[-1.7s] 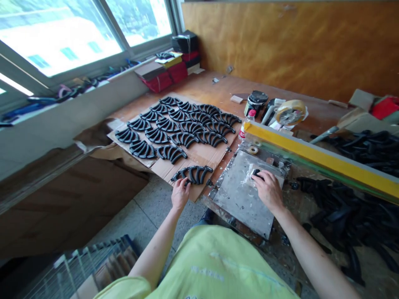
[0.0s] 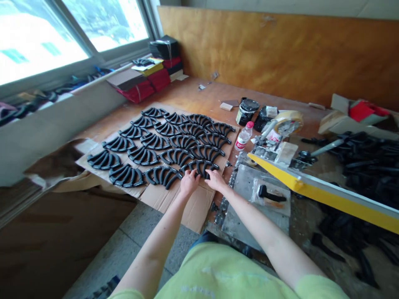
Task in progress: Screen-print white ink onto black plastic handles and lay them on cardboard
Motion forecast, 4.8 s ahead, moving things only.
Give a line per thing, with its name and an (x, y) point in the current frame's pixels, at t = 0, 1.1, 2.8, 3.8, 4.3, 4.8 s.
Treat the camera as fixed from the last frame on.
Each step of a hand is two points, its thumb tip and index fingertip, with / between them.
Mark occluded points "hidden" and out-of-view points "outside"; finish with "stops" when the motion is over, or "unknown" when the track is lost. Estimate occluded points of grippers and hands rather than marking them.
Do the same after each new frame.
screen-printing frame with yellow edge: (315, 188) (271, 209) (305, 176) (281, 170) (269, 208) (259, 212)
bunch of curved black handles: (199, 168) (262, 210) stops
left hand: (198, 176)/(195, 171) (250, 187)/(250, 185) (267, 163)/(266, 160) (236, 170)/(235, 172) (252, 189)/(250, 184) (239, 202)/(233, 191)
right hand: (205, 181)/(206, 171) (320, 201)/(311, 190) (296, 197)/(297, 192) (280, 204)/(273, 198) (319, 199)/(307, 191) (276, 186)/(272, 186)

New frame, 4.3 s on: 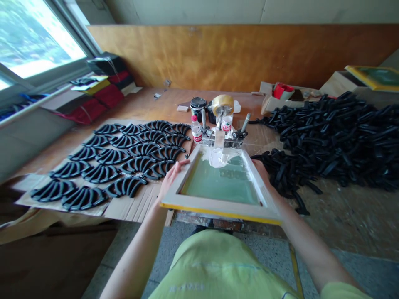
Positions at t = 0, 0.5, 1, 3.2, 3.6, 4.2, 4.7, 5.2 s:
screen-printing frame with yellow edge: (220, 181) (218, 189) (219, 189) (227, 152) (222, 174) (218, 189) (219, 190) (223, 181)
small ink-covered squeegee: hidden (217, 159) (217, 174) hidden hidden (217, 164) (217, 171) hidden
left hand: (180, 165)/(188, 163) (192, 184)/(191, 178) (192, 184)/(191, 178) (176, 145)/(182, 149) (177, 153)/(188, 156) (193, 182)/(192, 175) (193, 181)/(192, 176) (181, 162)/(188, 162)
right hand: (247, 161)/(242, 158) (220, 162)/(218, 163) (221, 174)/(216, 175) (228, 174)/(225, 172) (244, 164)/(240, 163) (222, 166)/(218, 168) (222, 171)/(216, 172) (239, 140)/(239, 135)

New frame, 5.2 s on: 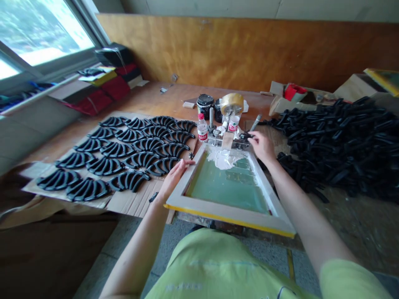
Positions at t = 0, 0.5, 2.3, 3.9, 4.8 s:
screen-printing frame with yellow edge: (228, 184) (227, 155) (225, 185) (241, 159) (250, 154)
curved black plastic handle: hidden hidden hidden (226, 174) (146, 212)
left hand: (187, 162)/(194, 162) (211, 178)/(215, 183) (187, 163)/(195, 166) (183, 142)/(194, 142) (146, 210)/(156, 214)
right hand: (247, 142)/(247, 136) (221, 183)/(219, 181) (257, 161)/(251, 159) unknown

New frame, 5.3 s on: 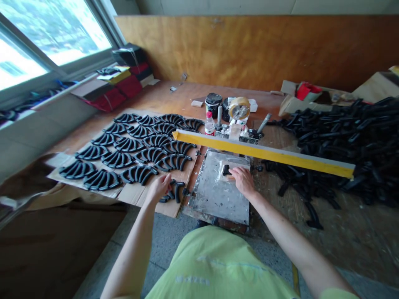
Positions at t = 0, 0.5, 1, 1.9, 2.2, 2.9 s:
screen-printing frame with yellow edge: (256, 152) (235, 178) (227, 189) (230, 191) (256, 152) (258, 144)
curved black plastic handle: (228, 170) hidden hidden hidden (233, 172) (182, 194)
left hand: (171, 175)/(172, 182) (191, 152)/(203, 156) (201, 180)/(200, 175) (198, 173)/(200, 169) (193, 138)/(203, 140) (160, 196)/(171, 203)

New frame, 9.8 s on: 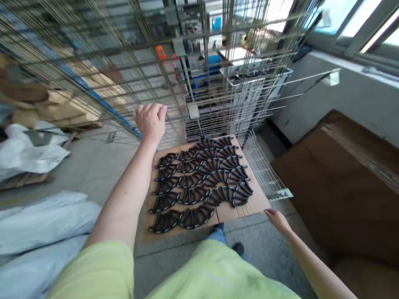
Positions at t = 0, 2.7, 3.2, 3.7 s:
cardboard sheet with rows of black handles: (203, 187) (271, 171) stops
wire drying rack shelf: (193, 112) (238, 160) stops

